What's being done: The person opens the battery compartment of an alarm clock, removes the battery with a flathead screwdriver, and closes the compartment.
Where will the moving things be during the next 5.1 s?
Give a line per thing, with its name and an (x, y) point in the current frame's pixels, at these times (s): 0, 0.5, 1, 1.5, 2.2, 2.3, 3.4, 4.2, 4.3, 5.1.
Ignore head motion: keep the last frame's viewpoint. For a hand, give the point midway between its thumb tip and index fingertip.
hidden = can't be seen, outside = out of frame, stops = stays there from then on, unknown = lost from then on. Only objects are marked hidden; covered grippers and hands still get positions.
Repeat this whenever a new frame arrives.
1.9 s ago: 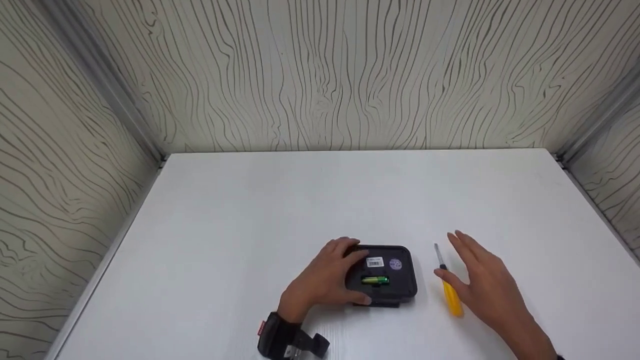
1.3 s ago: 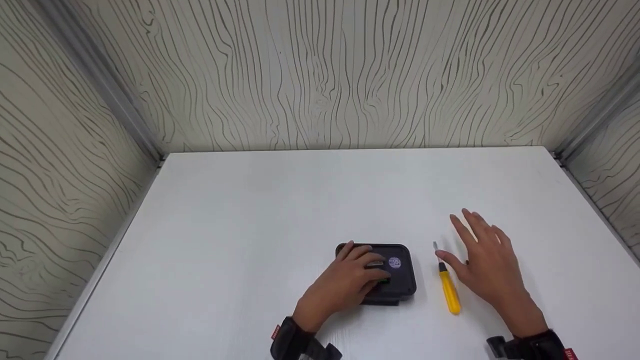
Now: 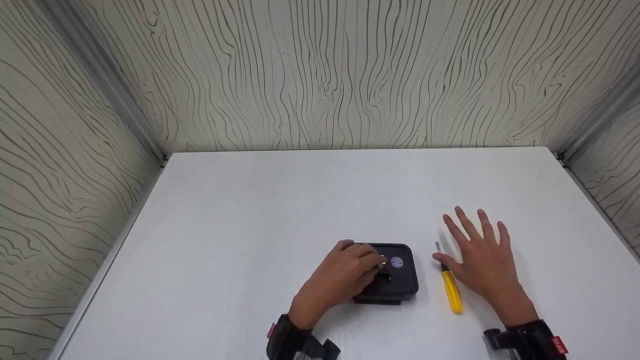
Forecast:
green AA battery: (381, 263) (357, 259) (330, 243) (313, 250) (285, 269) (283, 270) stops
left hand: (388, 275) (375, 264) (345, 253) (318, 260) (290, 277) (286, 279) (285, 278) (359, 265) (365, 271) (368, 275)
right hand: (447, 245) (448, 246) (444, 242) (448, 241) (448, 241) (448, 241) (455, 244) (478, 254) (482, 257) (491, 286)

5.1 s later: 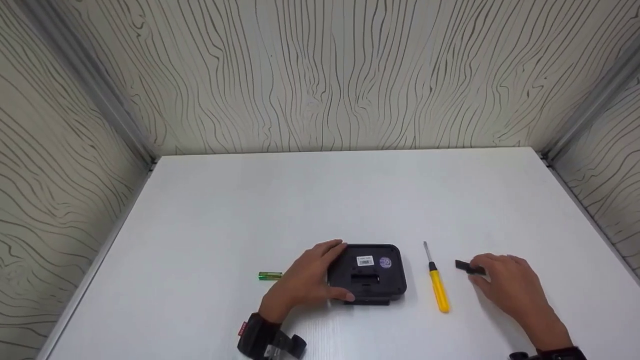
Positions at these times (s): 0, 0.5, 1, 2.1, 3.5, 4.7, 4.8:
small black battery cover: (469, 267) (468, 267) (464, 265) (404, 264) (364, 278) stops
right hand: (479, 285) (478, 286) (475, 281) (416, 277) (376, 291) stops

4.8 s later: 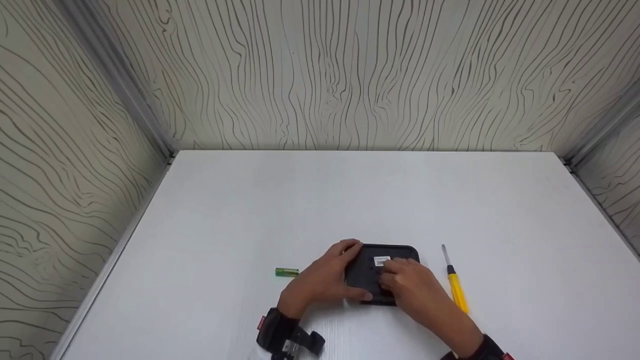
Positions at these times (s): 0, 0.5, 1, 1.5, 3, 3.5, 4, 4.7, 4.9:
black square alarm clock: (383, 273) (383, 273) (383, 273) (383, 274) (381, 266) (386, 260) (390, 261) stops
left hand: (374, 275) (376, 276) (381, 279) (380, 277) (397, 272) (394, 266) (400, 270) (391, 271) (386, 271)
right hand: (390, 293) (399, 278) (409, 280) (412, 279) (411, 272) (418, 277) (407, 288) (405, 285) (410, 282)

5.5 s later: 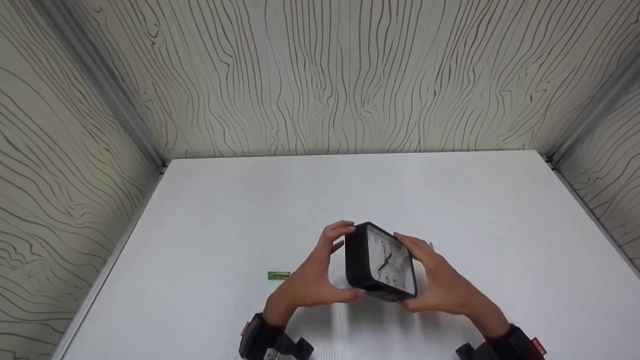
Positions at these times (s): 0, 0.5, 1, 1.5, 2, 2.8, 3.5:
black square alarm clock: (380, 262) (380, 267) (376, 269) (372, 271) (368, 274) stops
left hand: (366, 268) (363, 272) (356, 275) (352, 278) (349, 281) stops
right hand: (404, 276) (406, 279) (403, 278) (396, 279) (393, 281) (387, 283) (387, 285)

